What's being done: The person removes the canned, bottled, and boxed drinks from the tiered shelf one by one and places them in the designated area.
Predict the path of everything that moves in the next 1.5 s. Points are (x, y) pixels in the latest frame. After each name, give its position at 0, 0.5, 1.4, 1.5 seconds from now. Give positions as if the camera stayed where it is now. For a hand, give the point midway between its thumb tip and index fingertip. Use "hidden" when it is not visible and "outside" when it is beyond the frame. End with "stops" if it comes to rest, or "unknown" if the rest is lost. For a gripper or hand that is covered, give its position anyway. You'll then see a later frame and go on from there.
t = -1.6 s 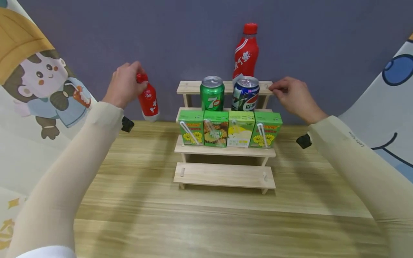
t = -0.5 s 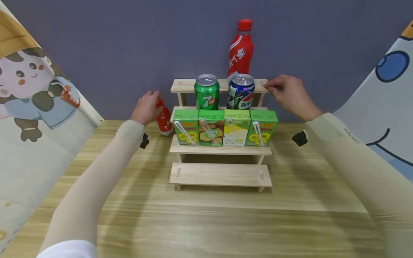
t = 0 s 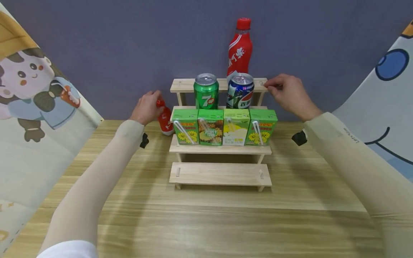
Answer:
left hand: (163, 104) (160, 95) (180, 52) (184, 49)

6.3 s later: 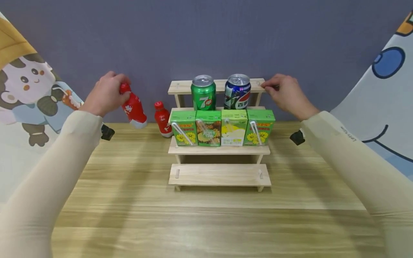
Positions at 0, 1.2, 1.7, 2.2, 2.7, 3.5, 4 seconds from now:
red drink bottle: (134, 108) (150, 120) (145, 112) stops
left hand: (127, 88) (144, 107) (146, 100) (166, 88) (202, 89) (209, 90) (202, 79)

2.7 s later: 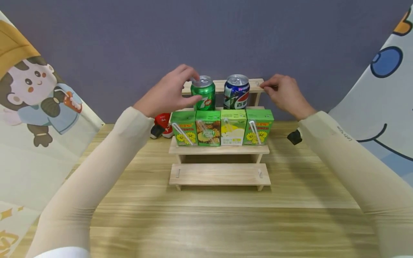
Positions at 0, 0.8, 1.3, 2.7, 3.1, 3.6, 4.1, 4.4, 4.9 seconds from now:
green 7UP can: (204, 95) (205, 95) (200, 88) (153, 130) (159, 138) (160, 137) stops
left hand: (201, 90) (209, 90) (201, 80) (152, 126) (158, 136) (160, 135) (162, 133) (161, 129) (163, 102)

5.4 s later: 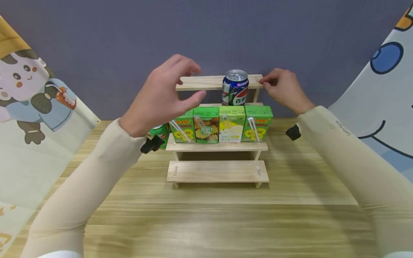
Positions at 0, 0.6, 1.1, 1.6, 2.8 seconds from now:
blue Pepsi can: (235, 88) (235, 88) (238, 89) (239, 89) (175, 67)
left hand: (203, 84) (241, 81) (244, 82) (247, 80) (173, 52)

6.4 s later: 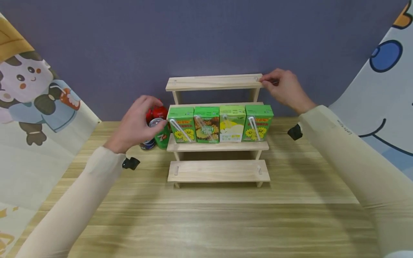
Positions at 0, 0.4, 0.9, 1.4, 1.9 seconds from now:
green chrysanthemum tea carton: (182, 125) (182, 125) (183, 125) (172, 125) (148, 141)
left hand: (164, 114) (183, 119) (187, 119) (173, 118) (147, 136)

